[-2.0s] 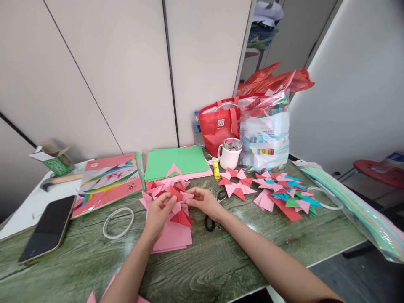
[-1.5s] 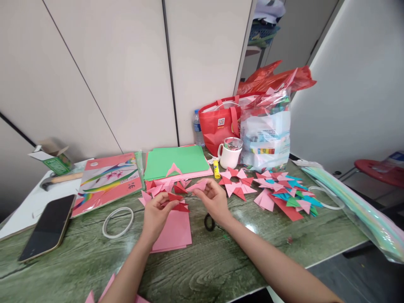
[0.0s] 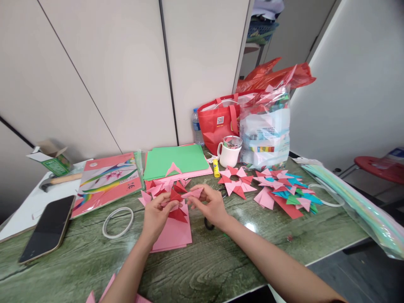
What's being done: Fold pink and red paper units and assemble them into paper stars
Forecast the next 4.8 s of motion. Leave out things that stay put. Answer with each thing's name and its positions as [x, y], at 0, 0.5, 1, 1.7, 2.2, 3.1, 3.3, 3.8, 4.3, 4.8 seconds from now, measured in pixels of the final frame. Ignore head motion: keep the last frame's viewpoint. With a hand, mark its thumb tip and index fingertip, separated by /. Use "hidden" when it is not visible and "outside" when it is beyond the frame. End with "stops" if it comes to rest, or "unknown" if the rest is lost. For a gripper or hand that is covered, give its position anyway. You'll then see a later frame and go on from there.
partly assembled pink and red paper star: [177, 209] [178, 212] [179, 216] [179, 218] [179, 217] [179, 225] [176, 222] [174, 217] [175, 217] [177, 210]
folded pink paper unit: [193, 194] [190, 193] [191, 195] [191, 196] [191, 195] [183, 199] [178, 197] [172, 192] [174, 191] [172, 195]
folded red paper unit: hidden hidden hidden hidden [180, 187] [180, 187] [180, 187] [180, 191] [186, 190] [192, 185]
left hand: [179, 201]/[178, 199] [183, 202]/[181, 200] [184, 205]/[186, 203] [185, 206]/[188, 205] [186, 206]/[184, 212] [185, 205]/[186, 205] [180, 200]/[179, 203] [175, 196]/[176, 197] [176, 196]/[176, 197] [179, 200]/[178, 198]
right hand: [190, 199]/[190, 192] [189, 196]/[192, 198] [188, 198]/[198, 203] [187, 199]/[195, 203] [187, 199]/[195, 204] [186, 198]/[183, 197] [191, 198]/[184, 195] [189, 199]/[181, 197] [189, 194]/[193, 198] [192, 194]/[193, 193]

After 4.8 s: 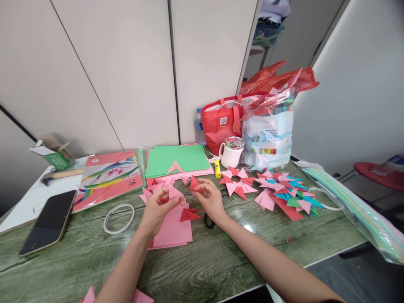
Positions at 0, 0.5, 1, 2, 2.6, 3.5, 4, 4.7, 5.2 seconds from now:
partly assembled pink and red paper star: [179, 208] [177, 203] [175, 200] [175, 201] [179, 205] [181, 218] [183, 219] [183, 219] [181, 223]
folded pink paper unit: [175, 193] [175, 193] [178, 196] [178, 200] [180, 199] [181, 199] [181, 198] [181, 197] [175, 209]
folded red paper unit: [194, 183] [196, 190] [197, 198] [194, 199] [198, 197] [193, 193] [193, 193] [192, 192] [182, 197]
right hand: [194, 192]/[195, 191] [196, 196]/[193, 185] [195, 200]/[192, 197] [194, 203]/[191, 201] [190, 204]/[194, 185] [191, 199]/[199, 202] [191, 197]/[197, 201] [190, 195]/[194, 199] [195, 191]/[189, 180]

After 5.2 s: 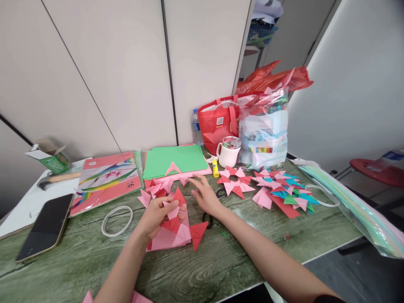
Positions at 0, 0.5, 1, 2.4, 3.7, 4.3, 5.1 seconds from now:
partly assembled pink and red paper star: [179, 224] [177, 223] [177, 223] [173, 247] [174, 228] stops
folded pink paper unit: [173, 210] [172, 210] [172, 210] [172, 227] [169, 211] [170, 214] [174, 214]
folded red paper unit: [179, 198] [178, 196] [178, 197] [182, 215] [176, 197] [178, 200] [180, 199]
folded pink paper unit: hidden hidden hidden hidden [198, 187] [196, 195] [198, 193]
left hand: [184, 203]/[183, 206] [182, 200]/[180, 204] [181, 201]/[181, 203] [180, 218]/[189, 221] [175, 199]/[176, 205] [178, 201]/[178, 208] [182, 203]/[182, 210]
right hand: [194, 191]/[187, 181] [192, 195]/[183, 185] [195, 199]/[181, 186] [183, 184]/[174, 182] [196, 180]/[189, 180] [194, 189]/[193, 194] [198, 189]/[197, 188]

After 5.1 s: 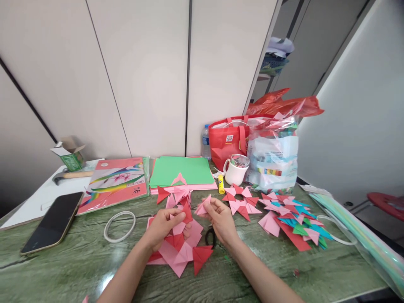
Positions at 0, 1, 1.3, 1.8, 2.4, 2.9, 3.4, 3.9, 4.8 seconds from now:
partly assembled pink and red paper star: [180, 242] [182, 217] [182, 216] [182, 216] [183, 219] [185, 221] [185, 221] [183, 217] [182, 212]
folded pink paper unit: [204, 207] [204, 219] [205, 216] [206, 216] [207, 214] [205, 211] [208, 211] [206, 221] [203, 225]
left hand: [188, 216]/[187, 223] [187, 216]/[189, 214] [187, 216]/[189, 214] [188, 217]/[190, 215] [188, 217]/[191, 216] [189, 218]/[191, 220] [188, 217]/[190, 218] [188, 217]/[193, 214] [186, 214]/[191, 210]
right hand: [204, 204]/[203, 202] [203, 220]/[208, 220] [204, 218]/[209, 218] [204, 218]/[208, 218] [204, 216]/[208, 216] [205, 214]/[205, 208] [207, 214]/[209, 208] [205, 220]/[206, 223] [203, 223]/[201, 227]

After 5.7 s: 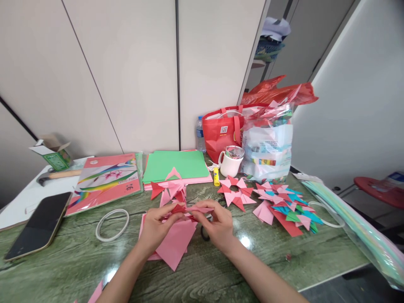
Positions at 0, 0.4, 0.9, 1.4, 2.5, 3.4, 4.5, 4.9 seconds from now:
partly assembled pink and red paper star: [177, 214] [180, 218] [179, 232] [179, 234] [177, 241] [174, 244] [168, 234] [169, 232]
folded pink paper unit: [199, 210] [199, 210] [195, 206] [194, 207] [194, 209] [181, 208] [169, 198] [169, 199]
left hand: [184, 214]/[188, 214] [186, 215]/[189, 209] [186, 215]/[189, 220] [187, 216]/[189, 223] [187, 218]/[189, 221] [181, 215]/[181, 218] [169, 204]/[169, 207] [171, 203]/[172, 207]
right hand: [197, 212]/[196, 209] [195, 212]/[195, 204] [194, 209]/[203, 212] [193, 209]/[202, 212] [192, 210]/[201, 215] [193, 203]/[187, 209] [180, 201]/[170, 194] [209, 187]/[206, 184]

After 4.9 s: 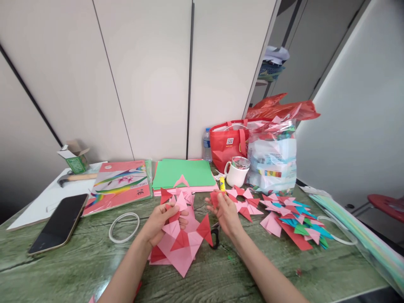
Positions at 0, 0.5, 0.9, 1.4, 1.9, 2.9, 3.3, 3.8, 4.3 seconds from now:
partly assembled pink and red paper star: [181, 234] [182, 241] [183, 239] [187, 225] [185, 215] [186, 218] [187, 219] [190, 223] [192, 225]
folded pink paper unit: [181, 202] [185, 206] [186, 207] [188, 211] hidden hidden hidden hidden hidden
folded red paper unit: [214, 199] [210, 201] [206, 203] [213, 203] [208, 214] [206, 214] [207, 216] [205, 211] [205, 212]
left hand: [183, 206]/[183, 210] [186, 208]/[185, 218] [186, 208]/[186, 219] [191, 216]/[192, 217] [189, 218]/[191, 212] [189, 220]/[192, 222] [195, 220]/[198, 223] [192, 216]/[194, 222] [194, 218]/[195, 225]
right hand: [218, 193]/[215, 190] [209, 199]/[208, 197] [203, 206]/[203, 198] [209, 206]/[211, 201] [207, 216]/[205, 216] [206, 215]/[205, 213] [203, 217]/[200, 212] [204, 214]/[203, 211] [202, 212]/[206, 219]

